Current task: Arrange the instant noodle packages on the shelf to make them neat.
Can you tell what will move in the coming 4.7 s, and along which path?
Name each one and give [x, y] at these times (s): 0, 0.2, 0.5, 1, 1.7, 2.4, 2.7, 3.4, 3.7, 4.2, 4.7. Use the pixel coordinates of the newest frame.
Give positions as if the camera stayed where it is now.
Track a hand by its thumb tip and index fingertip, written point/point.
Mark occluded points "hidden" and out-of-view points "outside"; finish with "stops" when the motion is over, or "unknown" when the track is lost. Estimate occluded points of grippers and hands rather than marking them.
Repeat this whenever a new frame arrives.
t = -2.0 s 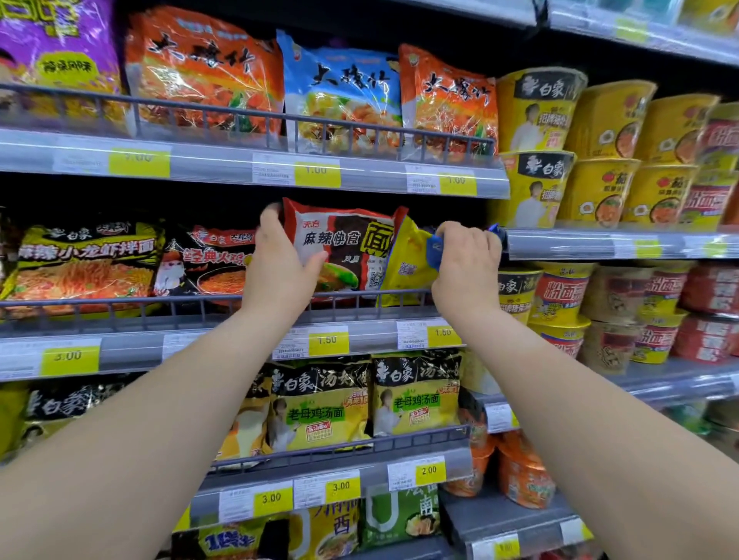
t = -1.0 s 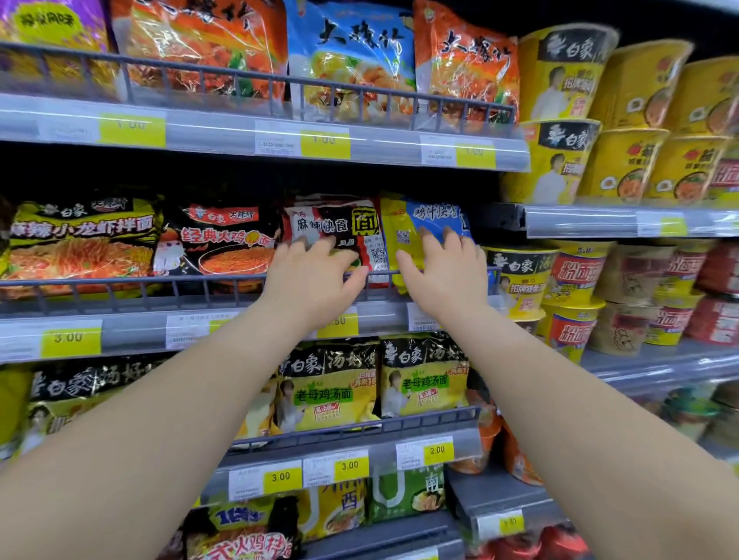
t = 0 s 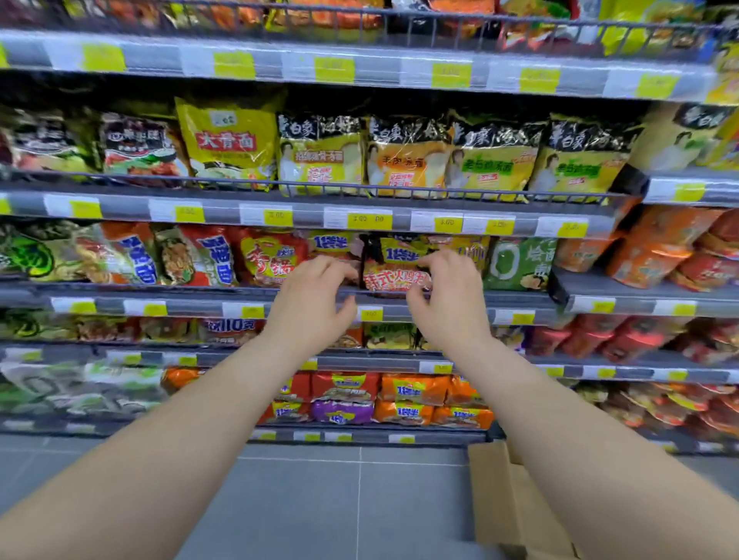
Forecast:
pink noodle packet: [334, 254] [334, 254] [334, 254] [334, 254] [335, 255] [330, 260] [329, 266] [326, 273] [326, 273] [333, 262] [335, 259]
left hand: [351, 296]/[352, 273] [289, 336]/[295, 310] [294, 337]/[301, 310] [343, 295]/[343, 272] [357, 269]/[351, 236] [348, 269]/[346, 245] [304, 285]/[309, 273] [236, 272]/[205, 231] [268, 272]/[254, 245] [292, 272]/[274, 237] [301, 268]/[281, 233]
right hand: [417, 283]/[421, 265] [359, 321]/[370, 299] [358, 336]/[372, 312] [377, 294]/[392, 266] [371, 274]/[399, 245] [369, 269]/[391, 248] [341, 271]/[351, 260] [262, 282]/[262, 257] [286, 277]/[276, 257] [310, 268]/[321, 233] [312, 269]/[320, 234]

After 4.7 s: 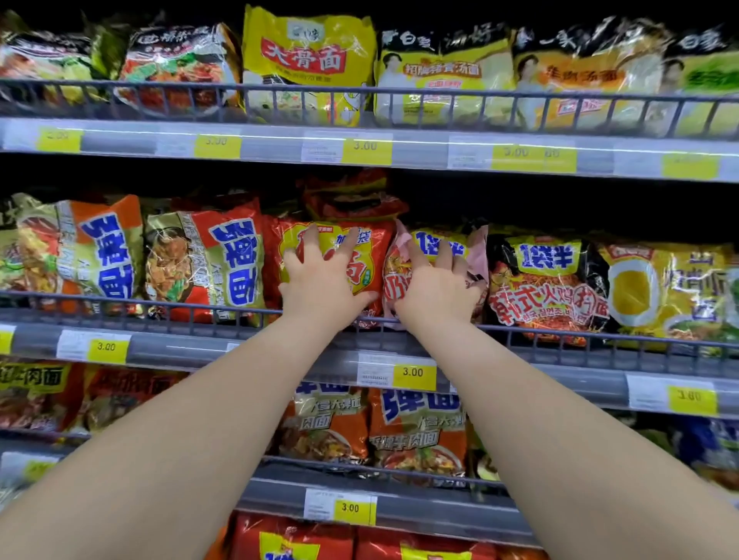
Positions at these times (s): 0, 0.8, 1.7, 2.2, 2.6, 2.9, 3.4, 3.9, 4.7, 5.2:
red and gold noodle packet with blue lettering: [206, 262] [206, 262] [206, 262] [206, 262] [206, 262] [206, 262] [217, 260] [208, 252] [226, 258] [238, 251]
orange and gold noodle packet with blue lettering: [81, 255] [81, 255] [81, 255] [81, 255] [81, 255] [81, 255] [70, 249] [41, 259] [55, 251] [57, 246]
left hand: [377, 290]/[353, 225] [154, 255]/[161, 241] outside outside [0, 233]/[46, 222] [41, 281]/[67, 267] [87, 265]/[81, 200] [66, 273]/[47, 226] [65, 239]/[54, 234] [98, 276]/[102, 241]
right hand: [393, 298]/[412, 237] [221, 275]/[225, 267] outside/[8, 198] outside/[43, 217] [92, 257]/[127, 255] [165, 278]/[210, 257] [201, 282]/[263, 264] [173, 273]/[223, 261] [206, 254]/[210, 203] [165, 279]/[184, 231]

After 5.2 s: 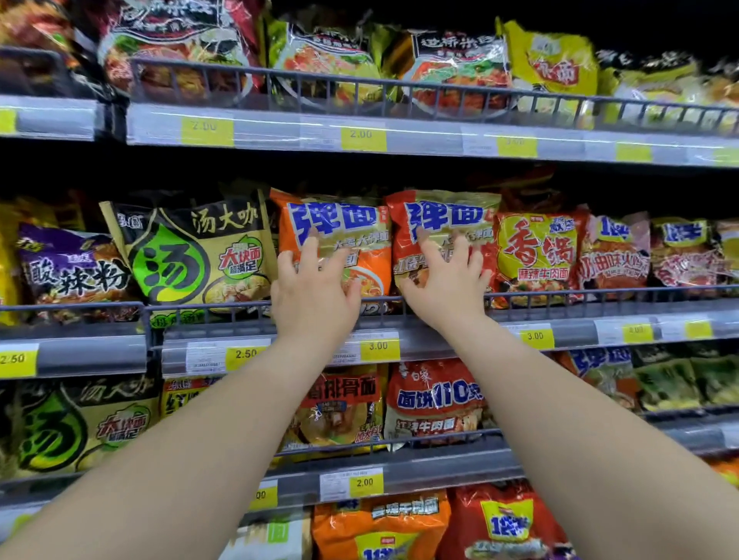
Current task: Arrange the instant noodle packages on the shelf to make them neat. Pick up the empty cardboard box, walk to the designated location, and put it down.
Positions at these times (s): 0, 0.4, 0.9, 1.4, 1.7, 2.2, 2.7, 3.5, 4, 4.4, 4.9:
red and gold noodle packet with blue lettering: [445, 245] [439, 248] [439, 246] [429, 288] [429, 288] [429, 288] [429, 288] hidden hidden hidden hidden
orange and gold noodle packet with blue lettering: [335, 248] [332, 252] [336, 253] [358, 284] [358, 284] [358, 284] hidden hidden hidden hidden hidden
left hand: [359, 277]/[344, 242] [364, 282]/[342, 241] [348, 291]/[335, 240] [409, 425]/[410, 405] [464, 458]/[468, 442] [601, 305]/[612, 301] outside outside outside outside outside
right hand: [407, 275]/[421, 227] [393, 281]/[405, 230] [388, 279]/[426, 223] [444, 411]/[448, 398] [510, 458]/[517, 444] [717, 349]/[708, 352] outside outside outside outside outside

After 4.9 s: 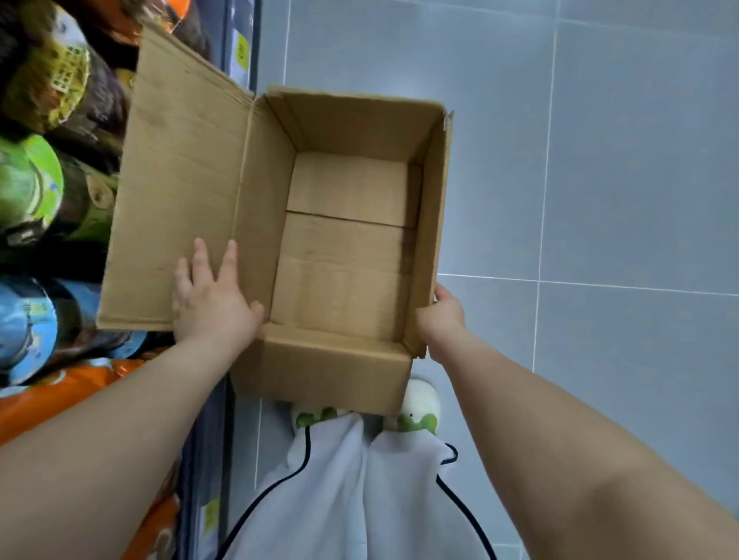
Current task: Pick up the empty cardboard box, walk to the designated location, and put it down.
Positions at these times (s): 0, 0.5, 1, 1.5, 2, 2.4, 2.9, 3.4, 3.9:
empty open cardboard box: [341, 242] [477, 189] hidden hidden hidden hidden hidden hidden hidden
left hand: [257, 297]/[224, 237] [259, 257]/[151, 121] unknown
right hand: [426, 313]/[414, 286] [696, 439]/[683, 372] unknown

